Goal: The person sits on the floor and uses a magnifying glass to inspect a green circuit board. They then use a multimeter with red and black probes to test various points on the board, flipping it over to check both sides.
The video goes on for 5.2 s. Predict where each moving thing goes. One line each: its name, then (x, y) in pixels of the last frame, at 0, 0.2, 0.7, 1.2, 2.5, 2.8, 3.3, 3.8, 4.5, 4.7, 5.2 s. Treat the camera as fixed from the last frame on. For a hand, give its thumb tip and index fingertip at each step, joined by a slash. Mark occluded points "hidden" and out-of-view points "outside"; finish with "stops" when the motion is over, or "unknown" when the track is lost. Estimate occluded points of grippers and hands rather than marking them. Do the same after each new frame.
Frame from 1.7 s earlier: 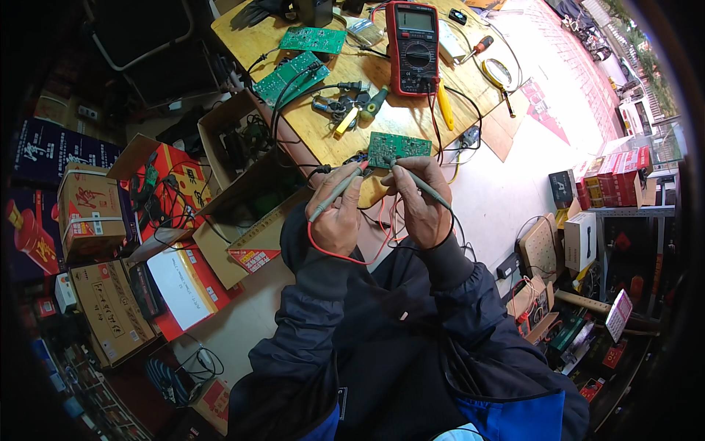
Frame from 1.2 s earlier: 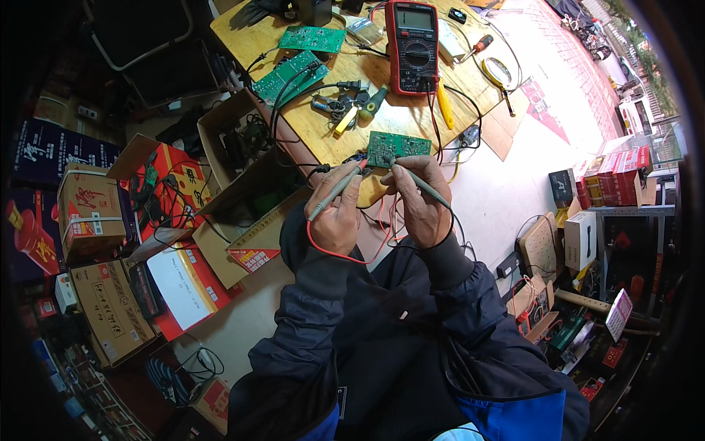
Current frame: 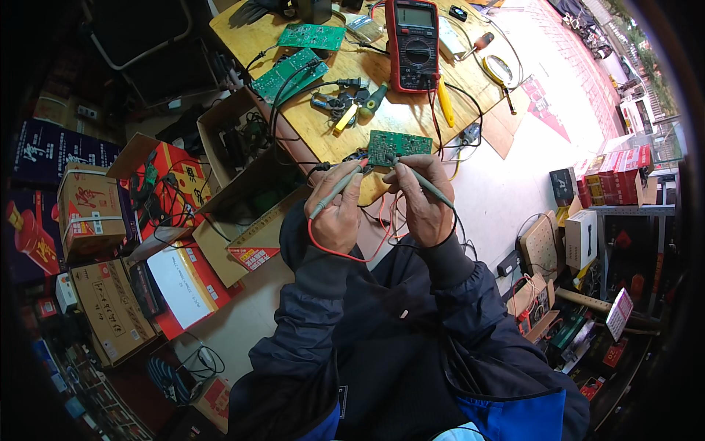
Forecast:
multimeter probe with black lead: (425, 183) (424, 183) (425, 183) (421, 183) (419, 180) (419, 181) (423, 183) (437, 195) (455, 212) (459, 216) (458, 221)

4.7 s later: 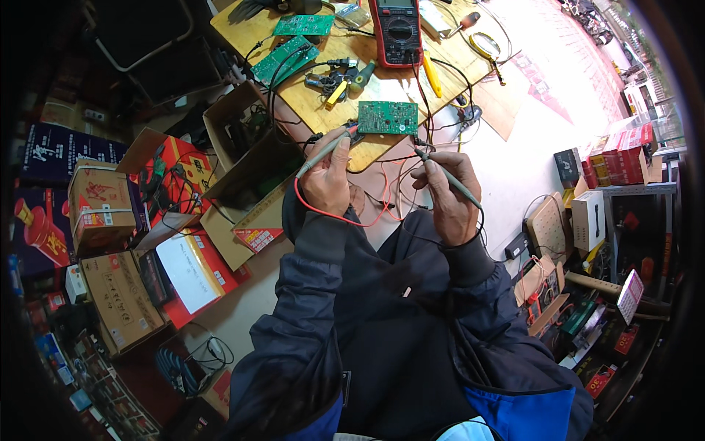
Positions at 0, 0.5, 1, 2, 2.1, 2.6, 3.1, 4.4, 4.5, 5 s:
multimeter probe with black lead: (451, 179) (450, 183) (441, 165) (411, 136) (411, 136) (425, 147) (423, 171) (406, 162) (407, 163) (415, 138)
right hand: (431, 165)/(429, 158) (430, 169)/(429, 164) (417, 150)/(416, 141) (388, 125)/(387, 118) (389, 125)/(387, 118) (401, 134)/(400, 126) (401, 161)/(399, 150) (385, 153)/(383, 143) (385, 154)/(383, 143) (392, 125)/(390, 116)

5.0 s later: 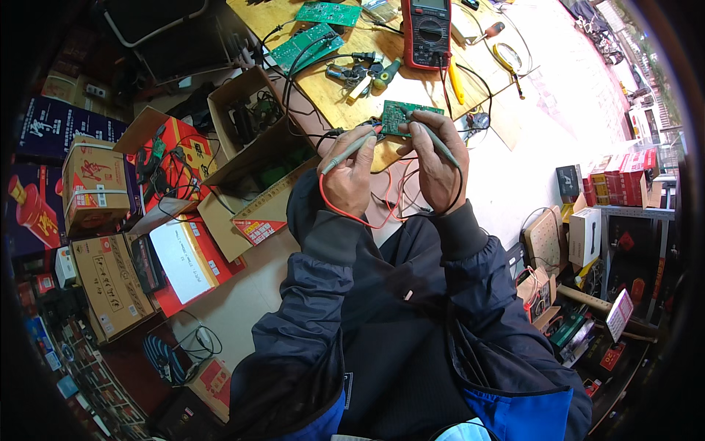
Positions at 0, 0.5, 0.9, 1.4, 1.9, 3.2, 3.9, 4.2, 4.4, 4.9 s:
green circuit board: (411, 118) (411, 118) (411, 118) (411, 118) (411, 118) (410, 118) (415, 130) (420, 136) (424, 143) (425, 166)
multimeter probe with red lead: (349, 150) (350, 150) (351, 150) (350, 150) (350, 150) (329, 145) (318, 150) (291, 154) (312, 160) (364, 176)
multimeter probe with black lead: (437, 143) (436, 142) (437, 143) (439, 142) (458, 152) (454, 137) (470, 133) (476, 141) hidden hidden
right hand: (417, 128)/(414, 118) (416, 127)/(411, 118) (419, 127)/(414, 118) (421, 125)/(416, 119) (438, 134)/(432, 125) (430, 141)/(445, 107) (450, 127)/(455, 117) (459, 135)/(457, 124) (467, 143)/(456, 134) (463, 153)/(448, 159)

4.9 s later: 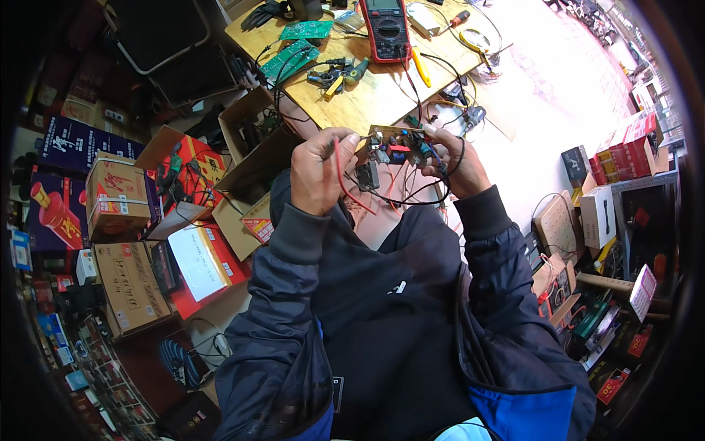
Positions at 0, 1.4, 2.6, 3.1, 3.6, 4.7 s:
green circuit board: (398, 144) (401, 182) (397, 195) (395, 199) (396, 198) (411, 190)
multimeter probe with red lead: (337, 154) (333, 164) (336, 185) (333, 187) (335, 188) (356, 195)
left hand: (353, 140)/(354, 140) (364, 168)/(365, 172) (366, 188)/(369, 188) (362, 192)/(366, 193) (365, 192)/(369, 190) (376, 202)/(380, 198)
right hand: (430, 126)/(421, 137) (429, 167)/(419, 178) (423, 176)/(420, 190) (421, 180)/(418, 193) (423, 184)/(418, 190) (435, 208)/(445, 172)

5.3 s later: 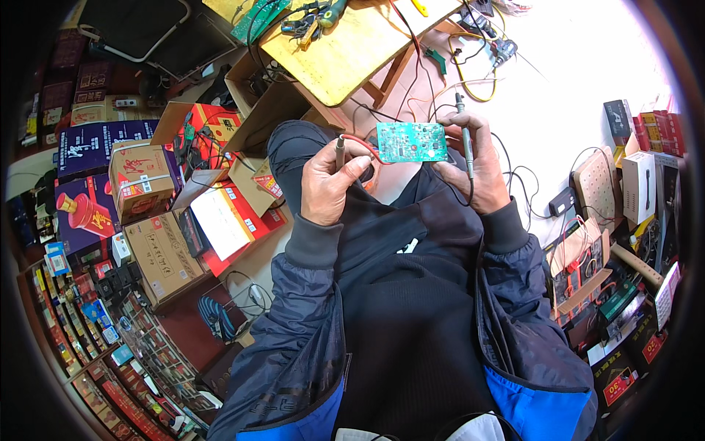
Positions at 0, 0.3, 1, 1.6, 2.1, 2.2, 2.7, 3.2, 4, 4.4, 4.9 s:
green circuit board: (412, 142) (410, 144) (412, 152) (412, 157) (408, 150) (405, 152) (403, 158) (404, 159) (405, 162) (408, 159) (413, 154)
multimeter probe with red lead: (340, 153) (340, 154) (376, 153) (383, 167) (337, 154) (334, 152) (339, 152) (344, 150) (347, 151) (347, 150) (352, 146)
multimeter probe with black lead: (466, 138) (463, 139) (447, 155) (459, 140) (459, 150) (457, 153) (453, 159) stops
left hand: (363, 160)/(368, 155) (363, 161)/(366, 151) (391, 158)/(382, 132) (399, 159)/(387, 137) (365, 159)/(369, 153) (363, 159)/(367, 152) (362, 162)/(367, 165) (365, 163)/(368, 167) (367, 165)/(369, 169) (369, 161)/(372, 163) (376, 161)/(380, 154)
right hand: (434, 165)/(450, 120) (430, 167)/(447, 122) (425, 185)/(431, 142) (416, 191)/(419, 152) (425, 179)/(445, 135) (422, 182)/(442, 137) (422, 182)/(437, 142) (423, 185)/(437, 142) (424, 184)/(439, 146) (427, 183)/(442, 143) (430, 175)/(448, 145)

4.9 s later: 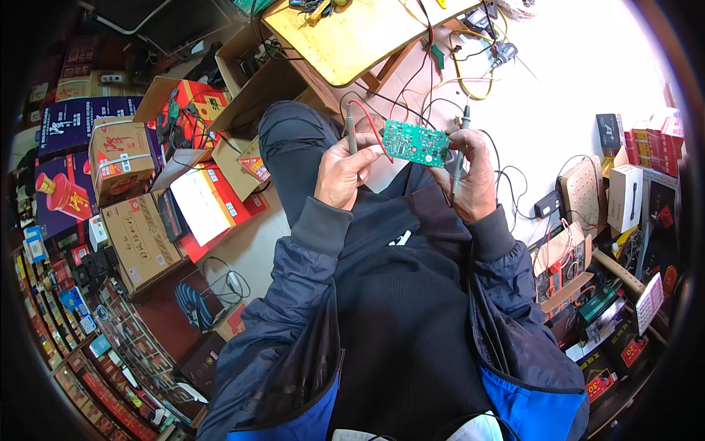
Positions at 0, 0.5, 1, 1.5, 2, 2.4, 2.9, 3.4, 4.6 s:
green circuit board: (415, 144) (415, 143) (416, 144) (415, 143) (415, 144) (415, 143) (417, 140) (431, 140) (452, 144)
multimeter probe with red lead: (351, 131) (352, 131) (354, 131) (352, 130) (350, 130) (353, 131) (345, 126) (385, 163) (468, 229)
multimeter probe with black lead: (460, 154) (460, 155) (462, 155) (467, 150) (465, 153) (463, 152) (466, 150) (458, 131) hidden
left hand: (375, 149)/(380, 141) (377, 150)/(380, 144) (379, 149)/(380, 146) (376, 146)/(380, 142) (373, 146)/(377, 139) (377, 148)/(379, 140) (362, 138)/(378, 137) (402, 171)/(411, 168) (449, 230)/(469, 212)
right hand: (430, 167)/(453, 138) (427, 166)/(452, 136) (431, 166)/(454, 135) (428, 172)/(456, 135) (429, 173)/(454, 136) (430, 170)/(453, 137) (442, 166)/(456, 138) (461, 154)/(448, 139) (469, 157)/(442, 145)

